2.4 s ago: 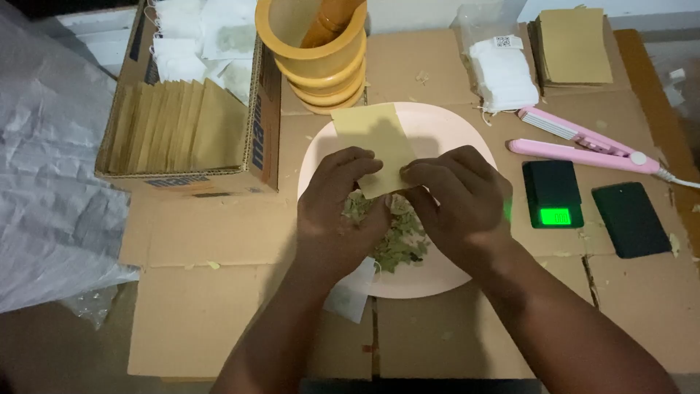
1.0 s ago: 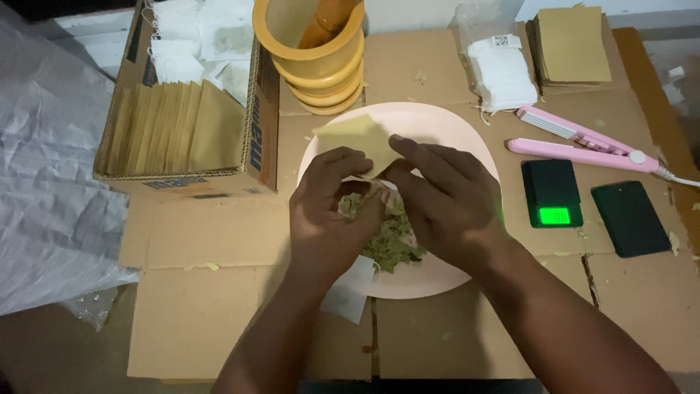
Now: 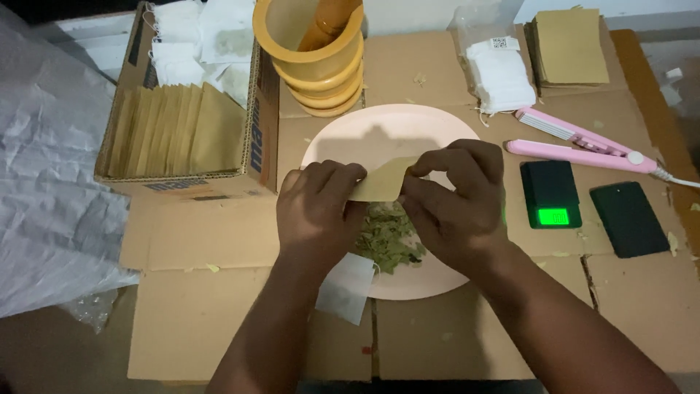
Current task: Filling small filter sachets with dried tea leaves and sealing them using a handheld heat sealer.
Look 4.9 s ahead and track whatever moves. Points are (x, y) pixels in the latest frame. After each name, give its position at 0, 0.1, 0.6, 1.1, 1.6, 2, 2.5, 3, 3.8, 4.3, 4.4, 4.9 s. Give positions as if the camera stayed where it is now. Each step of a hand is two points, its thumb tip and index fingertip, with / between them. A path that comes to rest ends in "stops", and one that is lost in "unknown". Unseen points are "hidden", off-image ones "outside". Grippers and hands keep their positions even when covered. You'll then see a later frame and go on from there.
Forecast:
brown kraft paper pouch: (381, 182) (380, 181) (382, 177) (387, 183) (387, 187) (386, 194) (385, 188) (389, 193) (386, 187) (382, 208) (382, 211) (365, 203)
left hand: (357, 192)/(361, 172) (357, 193)/(364, 174) (334, 194)/(368, 161) (355, 203)/(378, 165) (362, 206)/(379, 173) (358, 210)/(380, 177) (340, 199)/(373, 164) (328, 193)/(362, 158) (323, 203)/(352, 146) (375, 237)/(392, 160) (378, 235)/(395, 166) (360, 226)/(379, 164)
right hand: (406, 181)/(406, 192) (405, 183)/(406, 193) (400, 187)/(403, 194) (404, 187)/(412, 204) (407, 187)/(417, 208) (401, 191)/(411, 208) (416, 187)/(422, 212) (440, 195)/(440, 220) (431, 191)/(447, 223) (424, 202)/(416, 240) (419, 202)/(419, 245) (413, 198)/(390, 228)

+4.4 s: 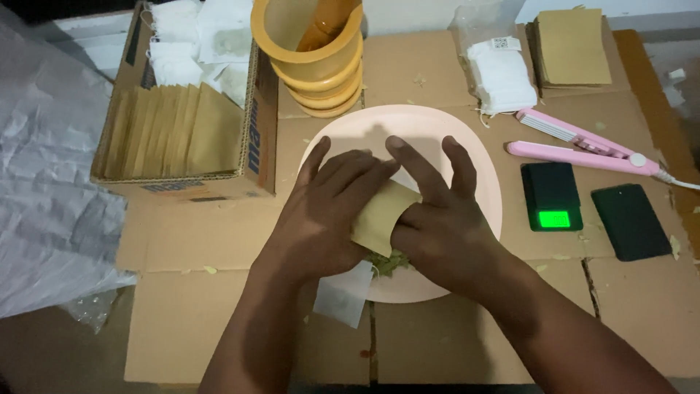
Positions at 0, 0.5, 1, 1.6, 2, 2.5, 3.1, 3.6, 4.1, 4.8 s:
brown kraft paper pouch: (380, 213) (362, 206) (328, 190) (331, 193) (327, 187) (346, 190) (353, 193) (358, 193) (371, 199) (376, 202)
white filter sachet with tea leaves: (342, 293) (342, 293) (342, 293) (337, 299) (388, 239) (409, 189) (406, 184) (400, 191) stops
left hand: (376, 238)/(392, 167) (358, 228)/(376, 165) (327, 215)/(334, 145) (336, 215)/(334, 147) (333, 210)/(325, 144) (338, 219)/(345, 151) (348, 222)/(352, 149) (346, 226)/(355, 150) (353, 226)/(366, 154) (360, 228)/(374, 157)
right hand: (417, 205)/(416, 248) (410, 201)/(387, 231) (348, 266)/(337, 245) (343, 281)/(345, 256) (396, 228)/(418, 221) (434, 175)/(449, 177) (429, 170)/(440, 170) (410, 184)/(411, 176) (394, 200)/(414, 200) (394, 203)/(409, 206)

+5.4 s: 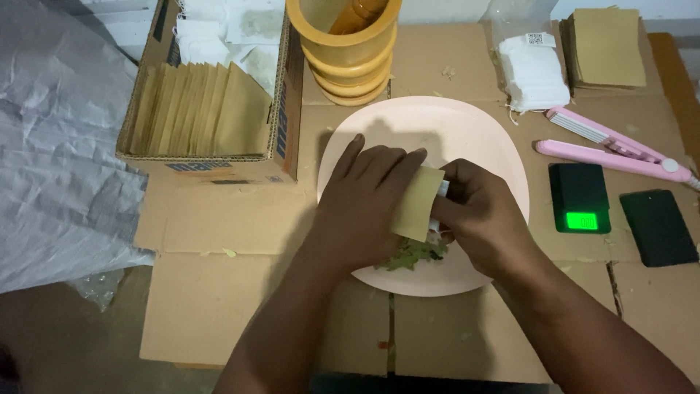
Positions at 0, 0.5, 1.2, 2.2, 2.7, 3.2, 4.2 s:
brown kraft paper pouch: (417, 202) (427, 210) (401, 201) (398, 185) (369, 189) (374, 191) (376, 185)
left hand: (399, 228)/(420, 154) (442, 252)/(436, 161) (393, 238)/(415, 153) (345, 165)/(341, 115) (321, 154)/(336, 117) (332, 155)/(349, 119) (333, 153)/(353, 116)
right hand: (425, 202)/(425, 194) (433, 215)/(427, 199) (439, 209)/(423, 203) (419, 223)/(419, 203) (399, 214)/(390, 181) (416, 219)/(404, 172) (411, 202)/(406, 174)

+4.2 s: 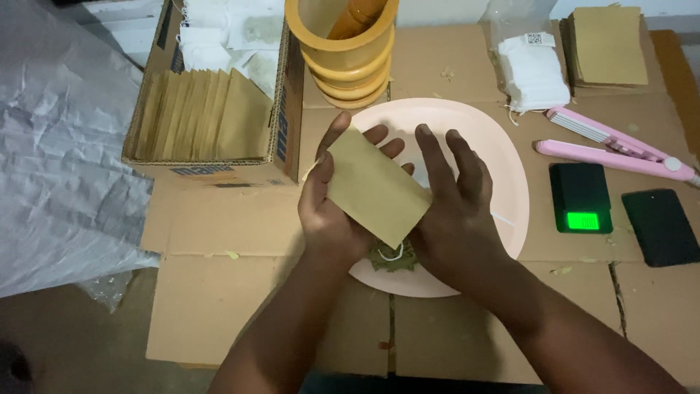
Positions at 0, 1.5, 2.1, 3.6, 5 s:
brown kraft paper pouch: (371, 187) (374, 187) (377, 188) (347, 178) (358, 179)
left hand: (327, 157)/(347, 119) (316, 152)/(348, 121) (321, 152)/(354, 124) (286, 144)/(325, 119) (294, 148)/(332, 125)
right hand: (407, 203)/(401, 175) (406, 201)/(410, 161) (421, 210)/(398, 175) (431, 204)/(400, 192) (407, 205)/(416, 204)

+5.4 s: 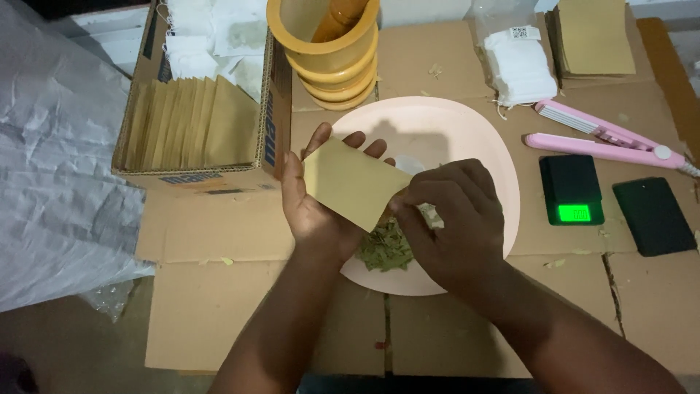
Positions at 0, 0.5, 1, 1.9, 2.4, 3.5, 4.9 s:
brown kraft paper pouch: (352, 183) (334, 175) (345, 177) stops
left hand: (289, 151)/(328, 129) (269, 148)/(308, 126) (280, 147)/(319, 126) (287, 152)/(325, 128) stops
right hand: (403, 190)/(406, 199) (400, 221)/(398, 209) (403, 201)/(402, 202) (415, 206)/(394, 195) (413, 199)/(396, 195) (417, 209)/(385, 198) (413, 209)/(386, 203)

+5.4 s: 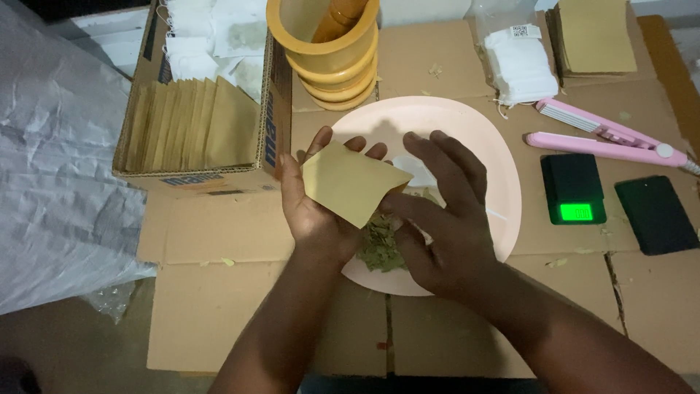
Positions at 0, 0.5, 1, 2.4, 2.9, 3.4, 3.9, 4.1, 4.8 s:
brown kraft paper pouch: (352, 183) (352, 184) (354, 185) (395, 215) (382, 216) (383, 210) (382, 211) (370, 205) (363, 207)
left hand: (285, 156)/(328, 133) (284, 154)/(329, 132) (289, 154)/(333, 135) (396, 212)/(388, 186) (371, 186)/(369, 197) (382, 183)/(378, 196) (377, 181)/(372, 199) (356, 184)/(348, 200) (350, 182)/(351, 194)
right hand: (407, 210)/(384, 204) (411, 209)/(380, 203) (408, 206)/(393, 203) (422, 184)/(421, 161) (418, 185)/(418, 158) (420, 178)/(427, 150) (426, 176)/(431, 149) (468, 155)/(467, 127) (633, 159)/(624, 123)

